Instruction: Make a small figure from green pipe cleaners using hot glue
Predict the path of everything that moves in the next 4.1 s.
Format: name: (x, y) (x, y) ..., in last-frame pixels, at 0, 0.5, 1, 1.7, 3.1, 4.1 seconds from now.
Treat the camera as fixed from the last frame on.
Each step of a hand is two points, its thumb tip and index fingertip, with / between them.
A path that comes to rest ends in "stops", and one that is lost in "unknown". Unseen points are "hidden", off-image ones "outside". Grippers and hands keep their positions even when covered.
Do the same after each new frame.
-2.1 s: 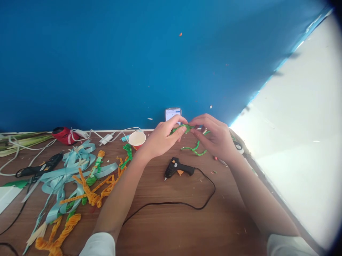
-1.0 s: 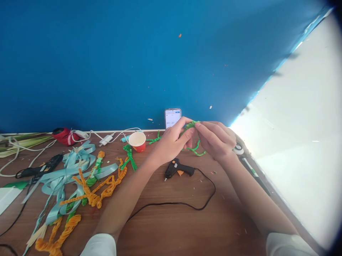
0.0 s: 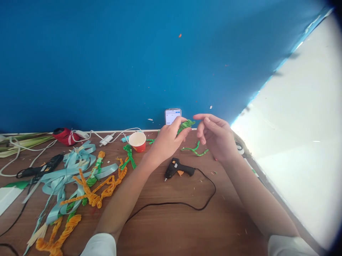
right hand: (205, 117)/(194, 118) (204, 117)/(192, 120) (196, 120)/(193, 125) (193, 123)/(192, 130) (193, 127)/(193, 122) (193, 127)/(195, 128)

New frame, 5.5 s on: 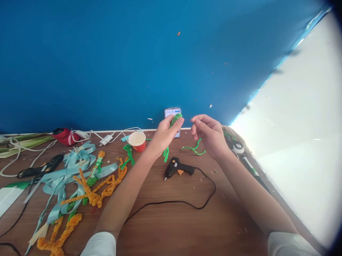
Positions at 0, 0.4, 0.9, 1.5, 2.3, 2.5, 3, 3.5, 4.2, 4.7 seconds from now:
green pipe cleaner figure: (174, 122) (172, 123) (174, 123) (176, 124) (180, 130) (172, 127) (169, 127) (178, 130) (175, 126) (179, 119)
left hand: (184, 117)/(184, 123) (187, 122)/(185, 121) (183, 122)/(180, 124) (187, 125)/(184, 128) (191, 130)/(185, 137) (183, 127)/(177, 133) (180, 133)/(178, 123) (182, 141)/(186, 120) (176, 125)/(182, 113) (186, 125)/(181, 125)
right hand: (197, 119)/(192, 122) (195, 123)/(187, 122) (197, 123)/(183, 119) (205, 117)/(186, 115) (217, 112)/(201, 107) (211, 114)/(201, 109) (194, 123)/(191, 118) (184, 129)/(185, 134) (179, 135)/(183, 144) (186, 128)/(187, 133)

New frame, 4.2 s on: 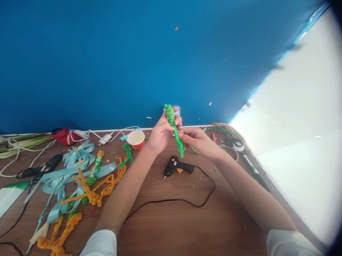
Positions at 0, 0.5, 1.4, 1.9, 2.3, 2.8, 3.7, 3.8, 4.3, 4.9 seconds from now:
green pipe cleaner figure: (173, 124) (177, 117) (178, 122) (177, 121) (177, 123) (177, 123) (181, 126) stops
left hand: (174, 123)/(180, 112) (184, 124)/(180, 123) (182, 125)/(180, 125) (182, 119)/(181, 121) (183, 126)/(183, 124) (182, 127)/(183, 124) (188, 127)/(186, 131) (188, 127)/(185, 133) (184, 133)/(181, 137) (185, 131)/(183, 133)
right hand: (178, 133)/(181, 143) (185, 126)/(186, 132) (190, 128)/(188, 132) (191, 127)/(187, 129) (193, 126)/(189, 126) (191, 126)/(187, 126) (190, 134)/(189, 135) (189, 135)/(187, 136) (191, 130)/(187, 128) (186, 129)/(184, 127)

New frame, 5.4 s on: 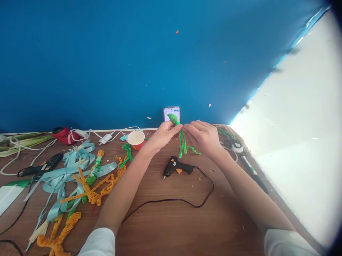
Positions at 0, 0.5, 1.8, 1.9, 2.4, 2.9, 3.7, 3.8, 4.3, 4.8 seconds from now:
left hand: (185, 124)/(183, 128) (183, 124)/(181, 129) (184, 125)/(183, 129) (184, 125)/(184, 130) (183, 129)/(186, 134) (184, 122)/(181, 128) (183, 120)/(182, 127) (183, 120)/(181, 129) (186, 127)/(185, 130) (184, 120)/(183, 126)
right hand: (186, 130)/(185, 132) (183, 128)/(184, 128) (189, 127)/(184, 128) (188, 127)/(183, 128) (186, 131)/(186, 139) (188, 129)/(184, 127) (190, 123)/(189, 128) (190, 125)/(189, 123) (186, 126)/(195, 136) (192, 127)/(189, 120)

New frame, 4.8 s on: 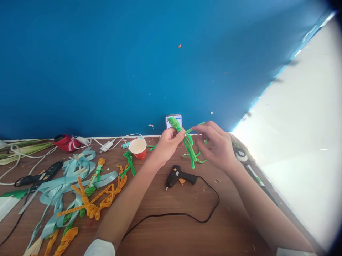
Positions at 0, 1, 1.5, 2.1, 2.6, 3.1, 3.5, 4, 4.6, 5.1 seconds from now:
green pipe cleaner figure: (182, 132) (184, 132) (183, 134) (189, 137) (179, 131) (186, 133) (182, 131) (182, 132) (183, 133) (194, 142)
left hand: (187, 129)/(186, 135) (187, 131)/(187, 135) (190, 133)/(188, 140) (187, 136)/(190, 139) (184, 129)/(183, 134) (188, 134)/(188, 137) (186, 131)/(185, 134) (190, 132)/(189, 139) (188, 134)/(187, 138) (189, 139)/(191, 143)
right hand: (196, 136)/(193, 130) (195, 132)/(195, 129) (195, 139)/(187, 136) (191, 134)/(194, 142) (193, 134)/(195, 126) (191, 133)/(196, 144) (195, 131)/(197, 133) (192, 137)/(188, 138) (190, 137)/(192, 141) (193, 134)/(205, 146)

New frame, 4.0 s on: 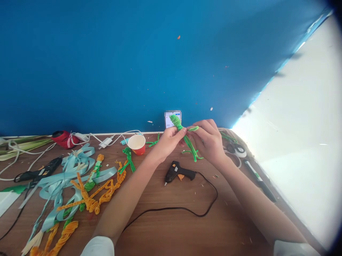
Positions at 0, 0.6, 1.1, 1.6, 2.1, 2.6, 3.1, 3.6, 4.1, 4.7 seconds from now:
green pipe cleaner figure: (181, 128) (182, 128) (193, 138) (178, 128) (185, 130) (190, 135) (180, 127) (180, 129) (187, 136) (176, 127)
left hand: (189, 127)/(188, 135) (187, 129)/(187, 134) (188, 135)/(190, 139) (185, 126)/(185, 131) (191, 131)/(191, 135) (189, 134)/(189, 136) (190, 127)/(188, 131) (192, 127)/(189, 136) (189, 133)/(189, 135) (187, 123)/(185, 131)
right hand: (192, 132)/(187, 134) (189, 133)/(192, 137) (192, 129)/(204, 142) (196, 133)/(189, 126) (194, 134)/(195, 138) (193, 128)/(196, 137) (193, 132)/(191, 127) (193, 136)/(190, 133) (191, 128)/(194, 139) (190, 134)/(189, 128)

